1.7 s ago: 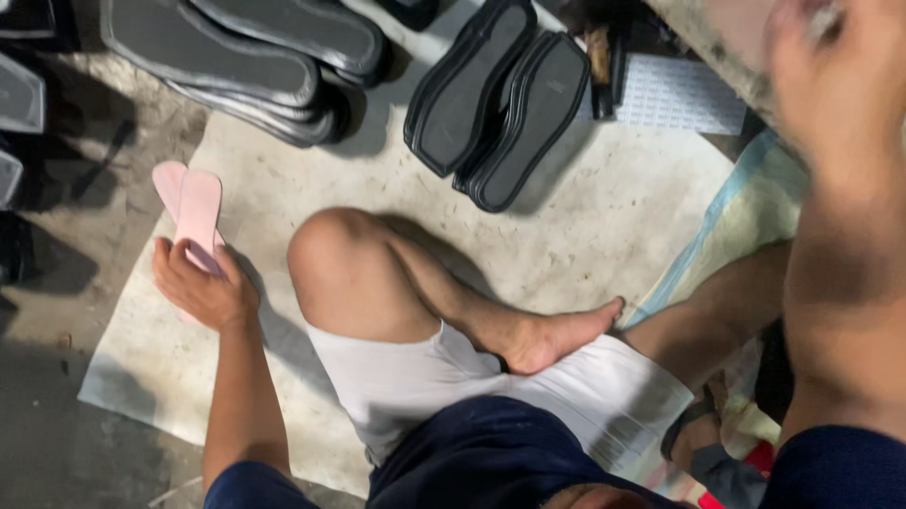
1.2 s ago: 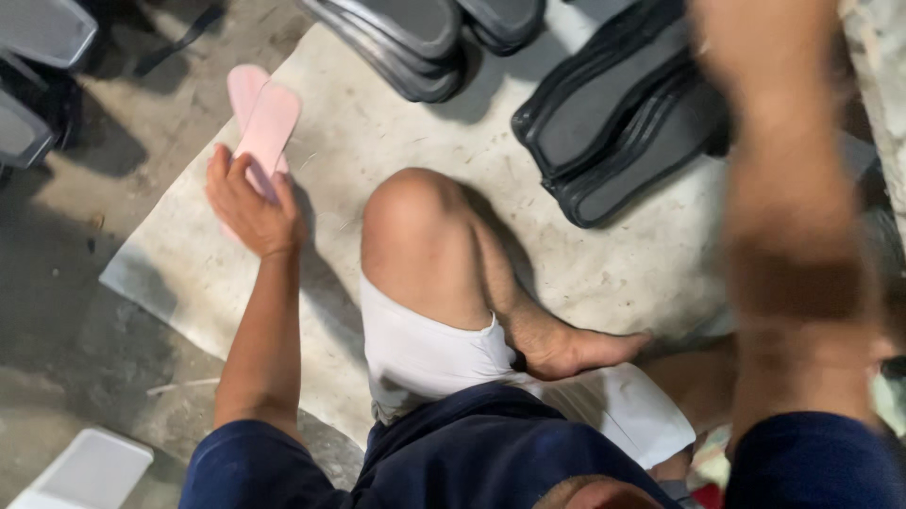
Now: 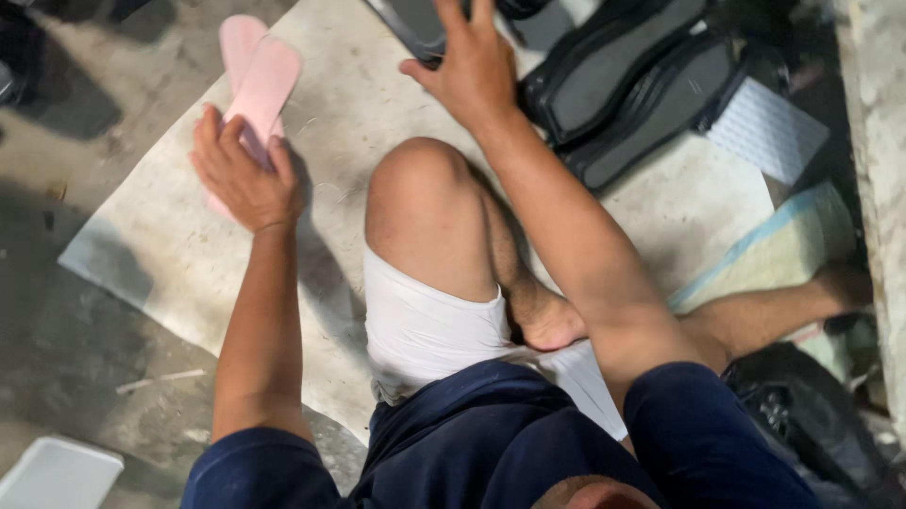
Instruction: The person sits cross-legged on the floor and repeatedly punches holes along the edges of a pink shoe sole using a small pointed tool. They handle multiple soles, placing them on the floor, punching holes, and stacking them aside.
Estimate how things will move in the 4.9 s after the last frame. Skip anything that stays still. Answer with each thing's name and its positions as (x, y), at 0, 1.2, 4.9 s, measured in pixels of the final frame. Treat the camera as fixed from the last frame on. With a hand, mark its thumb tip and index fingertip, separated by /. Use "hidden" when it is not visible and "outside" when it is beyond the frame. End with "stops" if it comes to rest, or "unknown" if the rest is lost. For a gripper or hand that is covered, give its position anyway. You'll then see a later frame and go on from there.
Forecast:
pair of pink insole patterns: (255, 99) (330, 36) outside
small stack of black soles: (413, 20) (784, 308) (773, 145)
left hand: (278, 139)/(240, 118) (367, 34)/(328, 5) outside
right hand: (410, 65)/outside (714, 298)/(739, 305) (801, 230)/(796, 220)

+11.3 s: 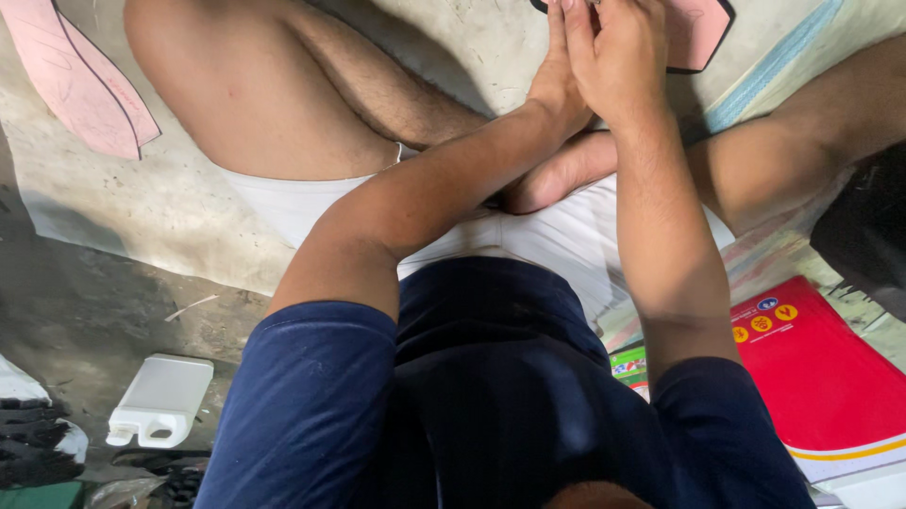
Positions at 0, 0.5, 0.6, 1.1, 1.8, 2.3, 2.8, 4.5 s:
small stack of black soles: (644, 31) (649, 30) (651, 31) (609, 17) (621, 43) (619, 51) (598, 53) hidden
pink sole pattern: (665, 25) (671, 24) (676, 26) (596, 6) (631, 31) (625, 41) hidden hidden
left hand: (591, 90)/(609, 39) (593, 92)/(612, 45) (594, 93)/(613, 47) (612, 109)/(647, 45) (620, 112)/(661, 54) (618, 109)/(660, 55) (619, 109)/(648, 62) unknown
right hand: (575, 1)/(578, 0) outside outside outside/(653, 5) (751, 56)/(748, 82) (752, 86)/(746, 111) (730, 123)/(729, 131) (669, 103)/(671, 113)

